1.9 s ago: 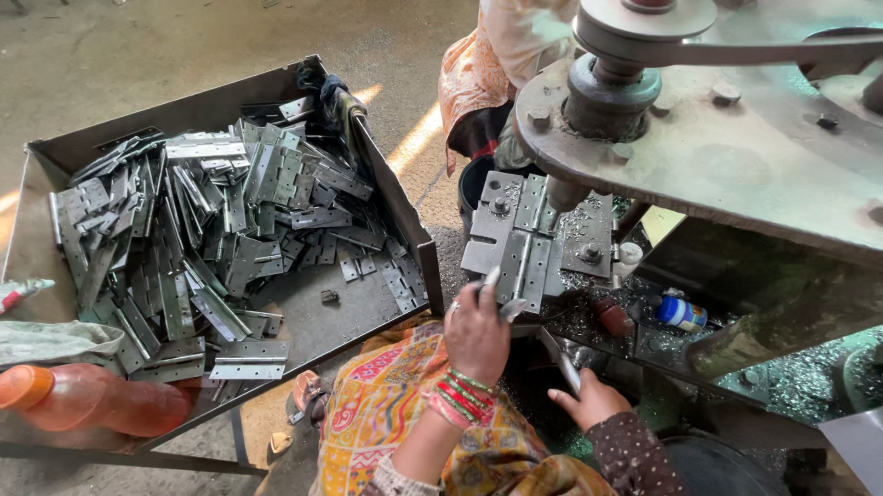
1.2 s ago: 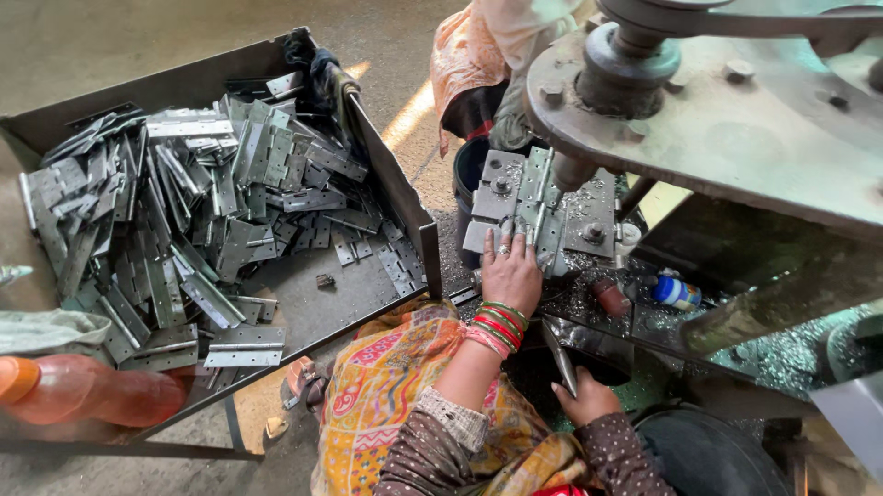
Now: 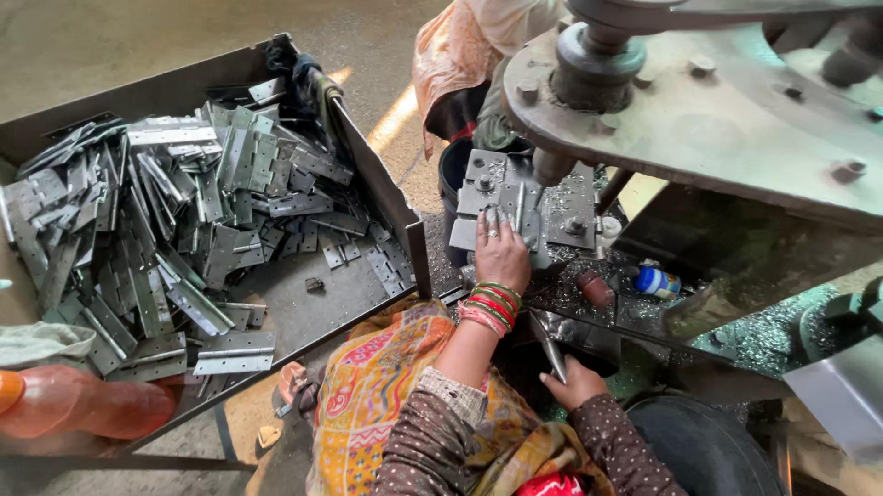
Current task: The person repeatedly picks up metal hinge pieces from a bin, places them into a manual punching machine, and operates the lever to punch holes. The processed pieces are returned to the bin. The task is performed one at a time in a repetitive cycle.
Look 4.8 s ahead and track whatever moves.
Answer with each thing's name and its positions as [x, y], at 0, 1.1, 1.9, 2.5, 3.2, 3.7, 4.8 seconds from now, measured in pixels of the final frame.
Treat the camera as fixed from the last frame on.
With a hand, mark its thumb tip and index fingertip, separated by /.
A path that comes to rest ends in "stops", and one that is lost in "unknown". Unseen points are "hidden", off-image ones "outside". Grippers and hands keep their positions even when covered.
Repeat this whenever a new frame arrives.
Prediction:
steel hinge: [520, 212] [532, 207] [523, 194] [529, 244] [528, 252] [522, 231] [530, 206]
left hand: [517, 247]/[508, 239] [525, 244]/[520, 235] [526, 235]/[516, 236] [535, 255]/[522, 252] [533, 281]/[519, 256] [519, 268]/[511, 255] [524, 244]/[516, 232]
right hand: [542, 380]/[561, 376] [543, 393]/[566, 380] [553, 366]/[574, 359] [547, 359]/[564, 346] [550, 365]/[573, 346] [541, 391]/[564, 380] [543, 389]/[566, 381]

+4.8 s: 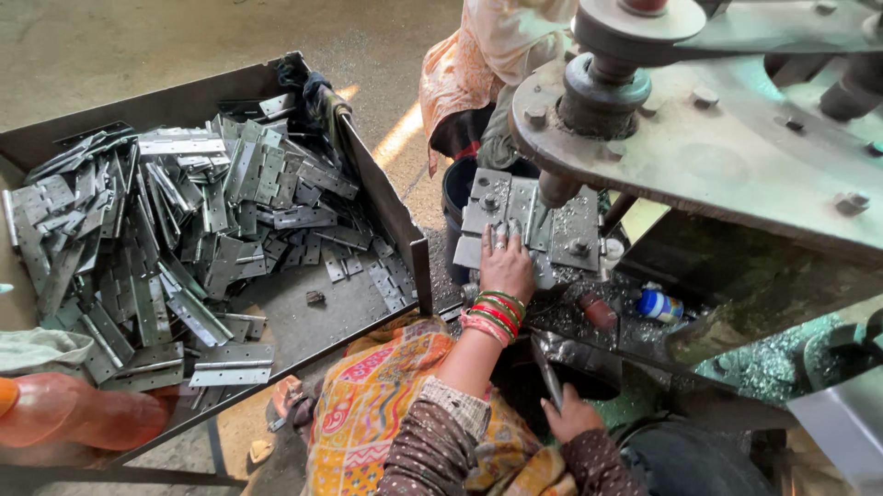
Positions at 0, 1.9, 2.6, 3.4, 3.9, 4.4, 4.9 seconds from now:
metal machine lever: [550, 380] hidden [564, 372] [552, 383] [557, 373] [563, 360] [564, 357]
steel hinge: [531, 219] [526, 209] [526, 209] [530, 193] hidden hidden hidden
steel hinge: [232, 365] [212, 365] [507, 259] [528, 245] [534, 223] [534, 215] [532, 203]
left hand: [524, 257]/[516, 245] [233, 367]/[184, 385] [504, 287]/[488, 253] [525, 275]/[514, 261] [536, 249]/[518, 238] [528, 248]/[522, 236] [525, 236]/[521, 229]

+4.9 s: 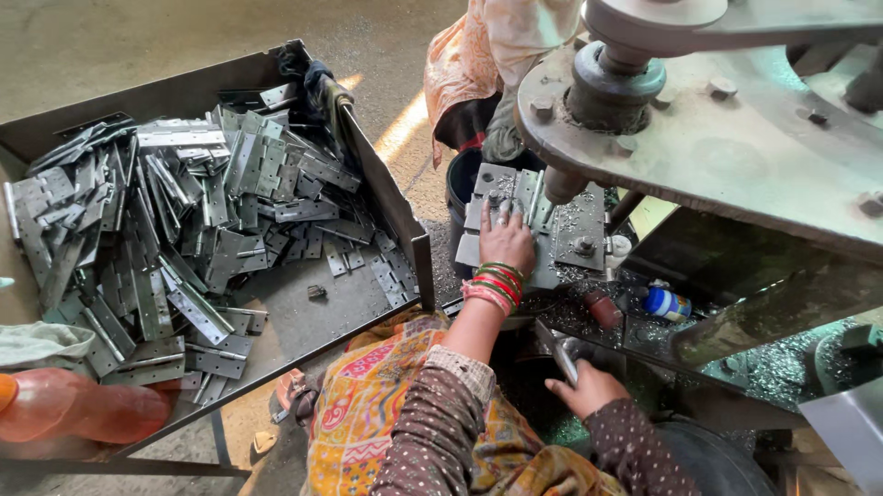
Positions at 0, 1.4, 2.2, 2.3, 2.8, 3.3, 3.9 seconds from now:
metal machine lever: [564, 361] [553, 373] [560, 364] [558, 363] [554, 367] [550, 378] [552, 382]
steel hinge: [533, 204] [508, 227] [531, 259] [530, 257] [529, 253] [528, 245] [526, 234]
left hand: [525, 237]/[521, 230] [518, 240]/[507, 239] [534, 293]/[519, 276] [534, 286]/[520, 272] [530, 279]/[517, 268] [529, 282]/[515, 269] [521, 273]/[512, 261]
right hand: [552, 387]/[580, 383] [539, 389]/[566, 385] [551, 389]/[578, 381] [550, 387]/[576, 382] [545, 393]/[571, 382] [540, 402]/[564, 388] [540, 404]/[564, 393]

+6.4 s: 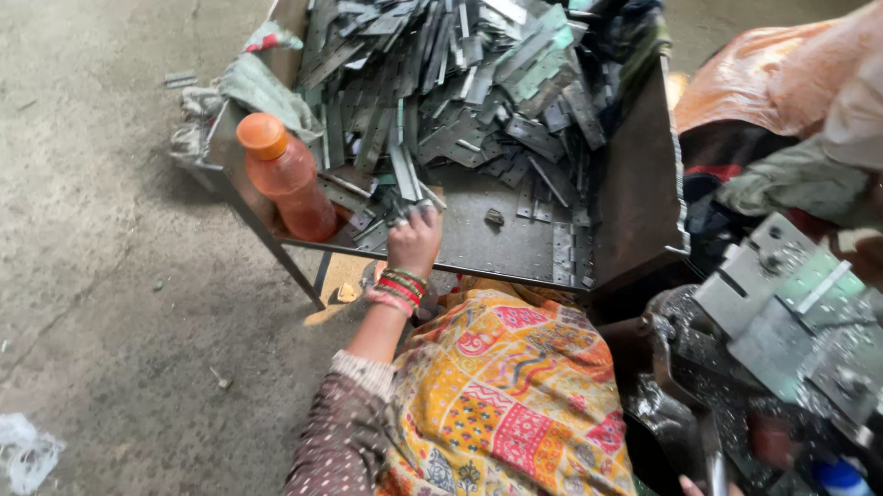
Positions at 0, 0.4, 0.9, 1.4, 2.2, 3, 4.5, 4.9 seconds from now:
metal machine lever: hidden [700, 453] [692, 444] [710, 436] [706, 438] [671, 441] [719, 449] [716, 446]
steel hinge: [822, 287] [822, 287] [827, 280] [826, 268] [835, 255] hidden hidden hidden
steel hinge: [402, 214] [713, 296] [843, 359] [829, 336] [822, 316] [829, 314] [814, 320] [839, 397]
left hand: [423, 217]/[420, 205] [635, 298]/[641, 286] [768, 375]/[793, 354] [768, 349]/[767, 328] [793, 342]/[769, 312] [764, 341]/[760, 322] [774, 354]/[765, 342] [814, 400]/[813, 390]

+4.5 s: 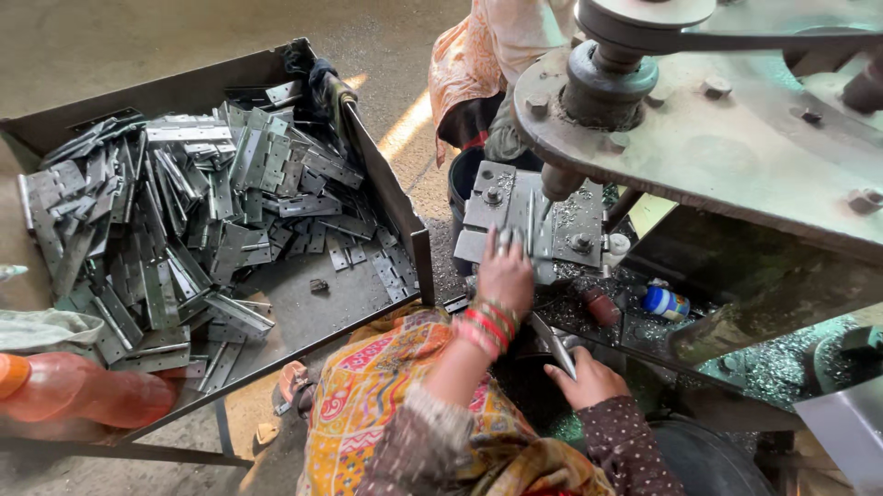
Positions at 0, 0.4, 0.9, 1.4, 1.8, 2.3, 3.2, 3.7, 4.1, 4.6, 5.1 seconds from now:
metal machine lever: [561, 355] [558, 355] [559, 356] [562, 355] [550, 370] [551, 368] [562, 352] [572, 362] [590, 365] [582, 367] [557, 363]
steel hinge: [528, 227] [541, 277] [504, 240] [528, 241] [528, 241] [530, 218] [535, 191] stops
steel hinge: [240, 316] [240, 316] [240, 316] [240, 316] [240, 316] [240, 316] [240, 316] [240, 316] [211, 316] [239, 307] [498, 257]
left hand: [527, 266]/[522, 260] [537, 289]/[532, 282] [514, 261]/[494, 235] [526, 262]/[517, 247] [523, 268]/[515, 255] [528, 248]/[518, 237] [525, 231]/[524, 225] [460, 262]/[458, 235] [265, 318]/[210, 326] [254, 315]/[234, 319] [470, 277]/[469, 258]
right hand: [550, 368]/[575, 357] [548, 369]/[571, 356] [545, 369]/[569, 356] [549, 376]/[572, 357] [541, 395]/[568, 377] [540, 393]/[563, 378] [547, 379]/[576, 374] [553, 383]/[579, 382] [564, 381]/[586, 382] [559, 386]/[579, 382] [545, 382]/[570, 380]

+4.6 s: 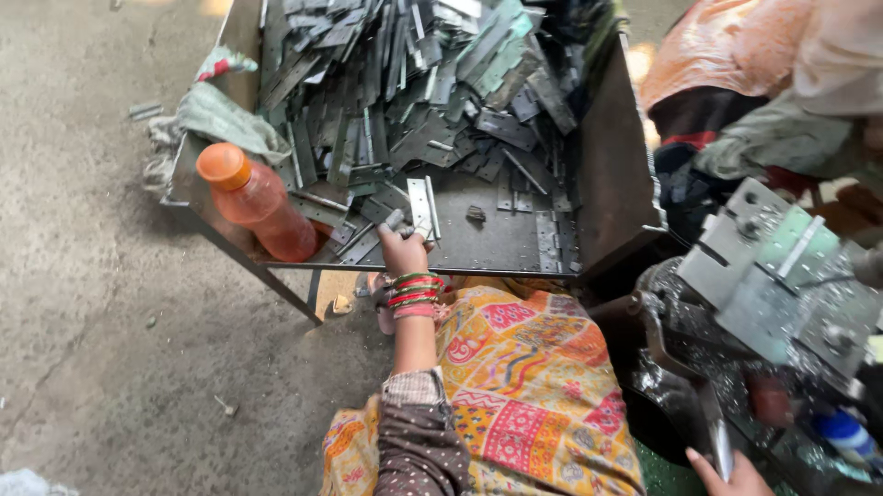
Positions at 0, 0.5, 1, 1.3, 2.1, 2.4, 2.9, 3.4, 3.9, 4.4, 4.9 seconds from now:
metal machine lever: [719, 444] [699, 427] [711, 419] [718, 422] [680, 421] [715, 416] [697, 427] [685, 427] [676, 419] [748, 428] [730, 432]
steel hinge: [799, 248] [799, 248] [796, 249] [807, 230] [811, 223] [815, 217] hidden hidden hidden hidden hidden
steel hinge: [422, 211] [766, 313] [792, 325] [802, 303] [804, 299] [806, 290] [796, 294] [816, 270] [826, 241] [809, 348] [809, 336]
left hand: [426, 224]/[404, 217] [702, 312]/[709, 289] [749, 358]/[739, 333] [755, 325]/[756, 297] [763, 331]/[754, 304] [766, 320]/[760, 294] [761, 315]/[753, 302] [766, 304]/[759, 295] [768, 277]/[755, 277] [766, 368]/[771, 346] [780, 319]/[778, 298]
right hand: [682, 447]/[703, 453] [678, 439]/[702, 450] [685, 440]/[719, 450] [691, 437]/[724, 448] [656, 439]/[684, 444] [685, 435]/[716, 445] [671, 443]/[704, 451] [663, 438]/[694, 446] [652, 434]/[680, 438] [762, 432]/[795, 429] [747, 434]/[783, 433]

